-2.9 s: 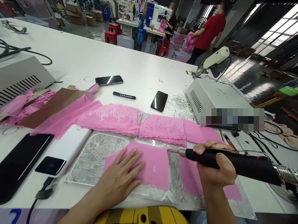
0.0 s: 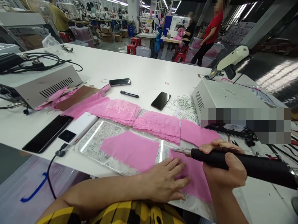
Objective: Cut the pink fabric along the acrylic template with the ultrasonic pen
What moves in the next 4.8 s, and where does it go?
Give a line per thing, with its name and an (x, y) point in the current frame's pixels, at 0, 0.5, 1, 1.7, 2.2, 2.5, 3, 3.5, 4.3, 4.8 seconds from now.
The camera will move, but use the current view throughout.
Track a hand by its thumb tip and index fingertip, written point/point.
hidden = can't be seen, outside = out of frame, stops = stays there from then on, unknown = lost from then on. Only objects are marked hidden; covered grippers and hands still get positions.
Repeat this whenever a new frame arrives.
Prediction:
black ultrasonic cutting pen: (242, 164) (233, 159) (233, 159) (231, 165) (230, 169) (233, 170) (293, 188) (281, 185) outside outside
left hand: (187, 201)/(190, 178) (186, 204)/(190, 180) (187, 203)/(189, 179) (183, 213)/(181, 194) (183, 214)/(181, 194) (183, 214)/(182, 193) (179, 176)/(181, 163) (176, 173)/(178, 159) unknown
right hand: (226, 155)/(221, 148) (223, 155)/(219, 147) (218, 152)/(215, 147) (222, 160)/(217, 154) (228, 163)/(218, 158) (223, 164)/(216, 158) (283, 182)/(277, 175) (254, 170)/(250, 165) (281, 184)/(275, 177) (292, 186)/(284, 180)

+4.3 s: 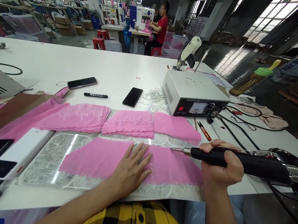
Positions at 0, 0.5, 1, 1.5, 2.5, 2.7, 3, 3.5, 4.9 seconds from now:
black ultrasonic cutting pen: (242, 163) (249, 164) (256, 167) (264, 172) (292, 199) (293, 200) outside outside (264, 207)
right hand: (225, 155)/(222, 150) (232, 154)/(228, 150) (238, 157)/(237, 153) (247, 159)/(241, 156) (271, 182)/(269, 180) (273, 186)/(272, 183) (278, 185)/(270, 181) (297, 204)/(293, 199) unknown

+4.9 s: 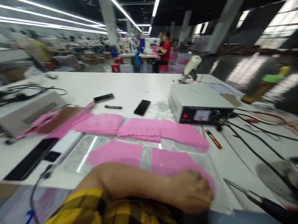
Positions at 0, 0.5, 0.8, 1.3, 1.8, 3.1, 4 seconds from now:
pink layered fabric panel with lace side: (179, 167) (167, 170) (125, 158) (124, 160) (123, 160) hidden hidden
pink lace piece: hidden hidden hidden hidden hidden (122, 154) (136, 133)
left hand: (203, 200)/(196, 196) (179, 156)/(177, 155) (104, 147)/(104, 149) (93, 161)/(95, 160) (91, 164)/(92, 164) (87, 146)/(89, 150) (119, 137)/(120, 135)

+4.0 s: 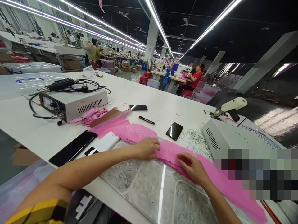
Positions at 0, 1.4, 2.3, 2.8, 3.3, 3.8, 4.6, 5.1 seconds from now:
pink lace piece: (170, 156) (152, 180) (153, 184) stops
pink lace piece: hidden hidden hidden hidden hidden (176, 157) (174, 152) (195, 151)
left hand: (156, 155)/(156, 152) (130, 172)/(127, 177) (156, 154)/(154, 157) (156, 156)/(155, 156) (160, 154)/(160, 150) (158, 151)/(157, 153) (156, 154)/(154, 156) (195, 162)/(183, 158)
right hand: (178, 158)/(176, 156) (168, 204)/(159, 205) (170, 158)/(169, 160) (171, 156)/(171, 161) (171, 157)/(170, 159) (157, 152)/(158, 155) (172, 145)/(172, 149) (205, 144)/(204, 145)

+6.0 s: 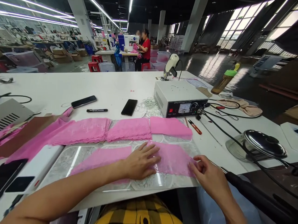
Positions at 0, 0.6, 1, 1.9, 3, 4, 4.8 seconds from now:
plain pink mesh piece: hidden (171, 128) (168, 127) (167, 157) (167, 160) (168, 159) (164, 156)
left hand: (155, 172)/(160, 161) (157, 135)/(157, 134) (159, 131)/(159, 126) (155, 167)/(155, 171) (154, 168)/(152, 173) (154, 169)/(154, 172) (178, 170)/(175, 170)
right hand: (191, 163)/(195, 164) (184, 135)/(183, 135) (179, 133)/(178, 134) (187, 166)/(181, 165) (185, 169)/(182, 170) (185, 164)/(189, 171) (184, 164)/(190, 171)

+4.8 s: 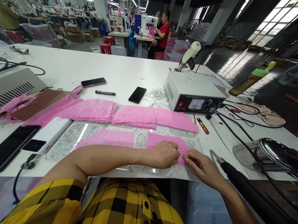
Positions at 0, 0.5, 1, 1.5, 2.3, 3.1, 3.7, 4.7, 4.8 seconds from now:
plain pink mesh piece: hidden (190, 163) (145, 148) (119, 148) (111, 147) (111, 146) (110, 148) (113, 147) (113, 147)
left hand: (177, 162)/(174, 161) (186, 166)/(186, 158) (136, 131)/(133, 134) (111, 133)/(110, 142) (104, 140)/(101, 149) (88, 153)/(90, 158) (87, 157)/(93, 151) (97, 156)/(102, 147) (101, 157)/(105, 150)

